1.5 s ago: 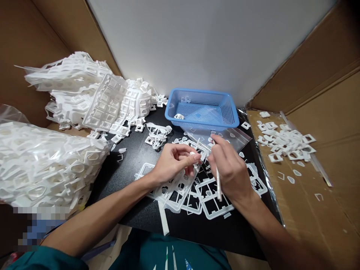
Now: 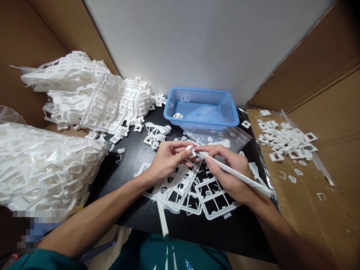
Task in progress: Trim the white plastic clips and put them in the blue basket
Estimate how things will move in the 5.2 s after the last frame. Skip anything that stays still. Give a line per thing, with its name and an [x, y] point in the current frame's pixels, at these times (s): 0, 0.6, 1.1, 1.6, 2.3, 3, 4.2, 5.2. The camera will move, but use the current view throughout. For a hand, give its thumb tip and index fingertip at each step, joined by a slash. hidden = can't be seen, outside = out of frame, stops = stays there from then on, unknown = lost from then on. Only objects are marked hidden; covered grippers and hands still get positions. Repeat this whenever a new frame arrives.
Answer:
small white plastic clip: [191, 151] [190, 149] [193, 151] [196, 163] [195, 179] [195, 154] [200, 163] [196, 153]
white sanding stick: [235, 173] [210, 186] [207, 184] [224, 179] [240, 173] [269, 175] [215, 186] [221, 181]
left hand: [197, 151]/[199, 144] [197, 153]/[196, 148] [201, 156]/[197, 149] [201, 160]/[204, 164] [202, 172]/[206, 176] [198, 155]/[201, 147] [201, 172]/[203, 164] [196, 158]/[204, 147]
right hand: [207, 160]/[209, 164] [200, 167]/[192, 164] [200, 162]/[195, 162] [215, 157]/[209, 160] [231, 150]/[227, 157] [226, 158]/[224, 157] [217, 159]/[211, 159] [202, 163]/[201, 164]

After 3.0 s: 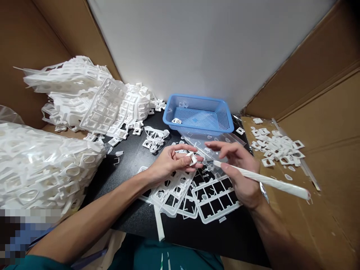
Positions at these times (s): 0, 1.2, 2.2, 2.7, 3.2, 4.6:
small white plastic clip: [192, 158] [197, 167] [194, 158] [191, 160] [195, 160] [195, 162]
white sanding stick: [260, 178] [211, 189] [217, 184] [209, 172] [197, 181] [197, 186]
left hand: [195, 159]/[198, 152] [198, 175]/[200, 168] [194, 162]/[201, 151] [200, 165]/[200, 159] [200, 162]/[203, 159] [204, 171]/[204, 146]
right hand: [222, 162]/[220, 161] [213, 163]/[208, 163] [199, 167]/[198, 168] [197, 163]/[196, 162] [201, 165]/[202, 170] [204, 162]/[202, 163]

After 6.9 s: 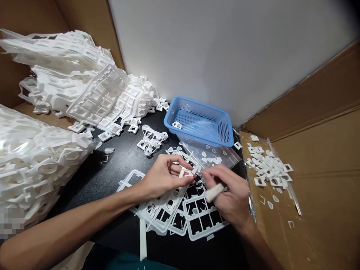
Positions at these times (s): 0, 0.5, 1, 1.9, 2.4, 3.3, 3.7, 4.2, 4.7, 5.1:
small white plastic clip: [186, 174] [184, 173] [183, 171] [181, 170] [181, 170] [178, 161] [184, 174] [185, 178] [181, 162] [183, 158]
white sanding stick: [215, 191] [231, 197] [224, 200] [213, 204] [195, 216] [193, 204] stops
left hand: [196, 181]/[192, 173] [194, 180]/[191, 174] [192, 177]/[189, 170] [190, 176]/[188, 168] [189, 176]/[189, 168] [188, 164]/[184, 157] [191, 177]/[192, 171] [191, 183]/[194, 175] [192, 172]/[190, 161] [190, 163]/[190, 155]
right hand: [208, 177]/[202, 177] [206, 179]/[205, 171] [199, 184]/[197, 183] [195, 183]/[189, 181] [188, 182]/[182, 183] [192, 182]/[184, 178] [193, 177]/[189, 173] [193, 180]/[190, 180] [199, 180]/[200, 185] [194, 186]/[197, 183]

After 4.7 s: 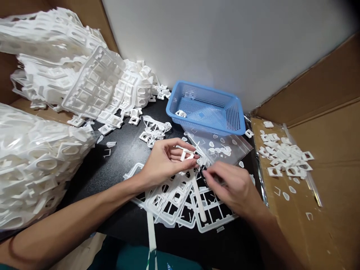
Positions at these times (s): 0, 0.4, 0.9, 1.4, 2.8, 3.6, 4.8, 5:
small white plastic clip: [186, 154] [188, 150] [189, 150] [187, 151] [192, 166] [196, 174] stops
metal craft knife with yellow tape: hidden [205, 170] [211, 162] [253, 144] [247, 177] [240, 175] [232, 173] [232, 172]
left hand: [199, 164]/[195, 152] [196, 154]/[196, 146] [197, 156]/[196, 145] [197, 158]/[195, 149] [204, 177]/[200, 164] [207, 188]/[206, 173] [207, 185]/[205, 175] [206, 185]/[204, 176]
right hand: [206, 172]/[208, 178] [200, 179]/[203, 175] [218, 165]/[216, 175] [246, 163]/[243, 161] [218, 176]/[220, 172] [212, 175]/[215, 174] [207, 174]/[209, 175] [209, 173]/[211, 176]

